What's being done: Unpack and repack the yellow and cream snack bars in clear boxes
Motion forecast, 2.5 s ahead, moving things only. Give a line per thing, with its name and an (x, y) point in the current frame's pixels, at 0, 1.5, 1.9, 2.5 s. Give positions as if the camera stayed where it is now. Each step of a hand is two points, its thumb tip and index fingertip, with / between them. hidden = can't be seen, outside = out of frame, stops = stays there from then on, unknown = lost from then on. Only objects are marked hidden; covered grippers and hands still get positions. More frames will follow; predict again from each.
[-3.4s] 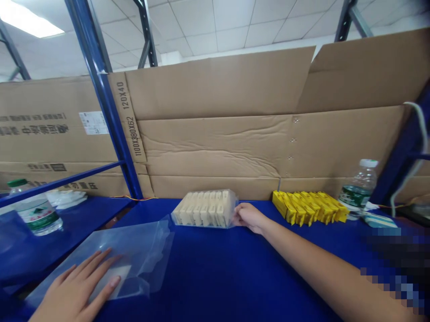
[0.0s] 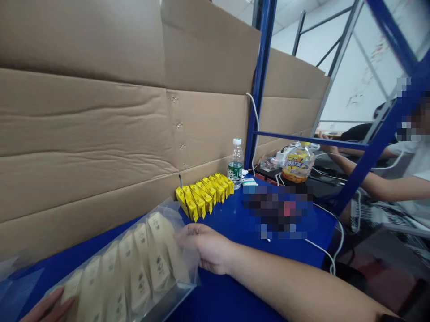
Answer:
clear plastic box for cream bars: (124, 276) (108, 290) (110, 317) outside
pair of cream snack bars: (163, 253) (156, 279) (161, 293) (167, 282)
bunch of three cream snack bars: (124, 276) (113, 291) (108, 318) (109, 316)
small bunch of cream snack bars: (81, 295) (61, 305) outside outside
right hand: (170, 245)/(176, 240) outside/(152, 253) outside/(148, 260) outside/(160, 258)

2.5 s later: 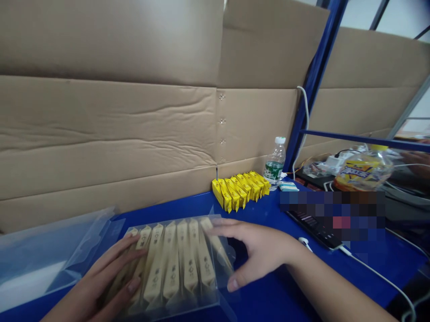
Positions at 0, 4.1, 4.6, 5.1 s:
clear plastic box for cream bars: (171, 267) (178, 282) (188, 288) (187, 290)
pair of cream snack bars: (210, 253) (221, 258) (223, 265) (223, 266)
bunch of three cream snack bars: (172, 261) (177, 276) (183, 286) (184, 287)
small bunch of cream snack bars: (133, 267) (130, 298) (132, 309) (131, 311)
right hand: (235, 295)/(204, 233) (206, 244)/(204, 233) (201, 264)/(191, 242) (201, 271)/(190, 243)

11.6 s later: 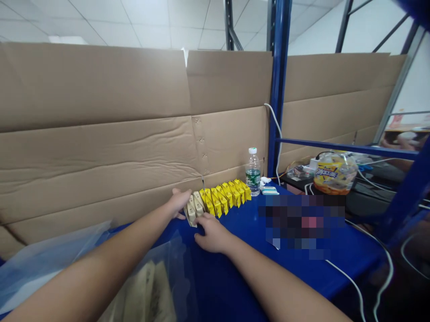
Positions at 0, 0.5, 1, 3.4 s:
clear plastic box for cream bars: (153, 288) (153, 288) (129, 317) (191, 276)
bunch of three cream snack bars: (151, 292) (151, 292) (117, 316) (166, 259)
small bunch of cream snack bars: (122, 302) (122, 302) outside (150, 282)
left hand: (194, 193)/(189, 195) (119, 239)/(113, 236) outside (154, 265)/(151, 252)
right hand: (196, 238)/(192, 227) (196, 271)/(197, 278) (164, 275)/(167, 267) (155, 286)/(159, 252)

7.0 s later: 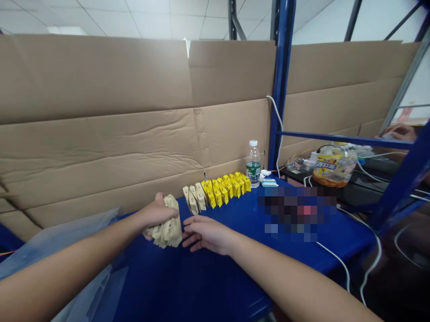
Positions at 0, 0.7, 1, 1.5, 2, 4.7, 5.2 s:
clear plastic box for cream bars: (91, 300) (91, 300) (91, 300) (91, 300) (91, 300) hidden (197, 261)
bunch of three cream snack bars: (166, 225) (180, 204) (183, 201) (180, 203) stops
left hand: (177, 214)/(167, 199) (192, 198)/(174, 194) (193, 208)/(175, 192) (183, 222)/(172, 190) (183, 221)/(175, 192) unknown
right hand: (184, 231)/(183, 227) (191, 239)/(188, 238) (191, 241)/(187, 240) (190, 239)/(187, 239) (190, 244)/(187, 243) (154, 266)/(164, 242) (164, 259)/(165, 246)

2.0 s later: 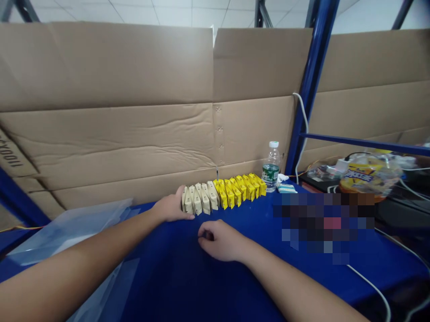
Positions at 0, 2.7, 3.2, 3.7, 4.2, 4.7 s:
clear plastic box for cream bars: (107, 295) hidden (211, 267) (203, 271) (201, 275) (211, 267)
small bunch of cream snack bars: hidden (180, 274) (178, 279) (174, 283) (167, 288) (174, 282)
right hand: (200, 244)/(197, 242) (166, 266)/(176, 240) (176, 259)/(176, 244) unknown

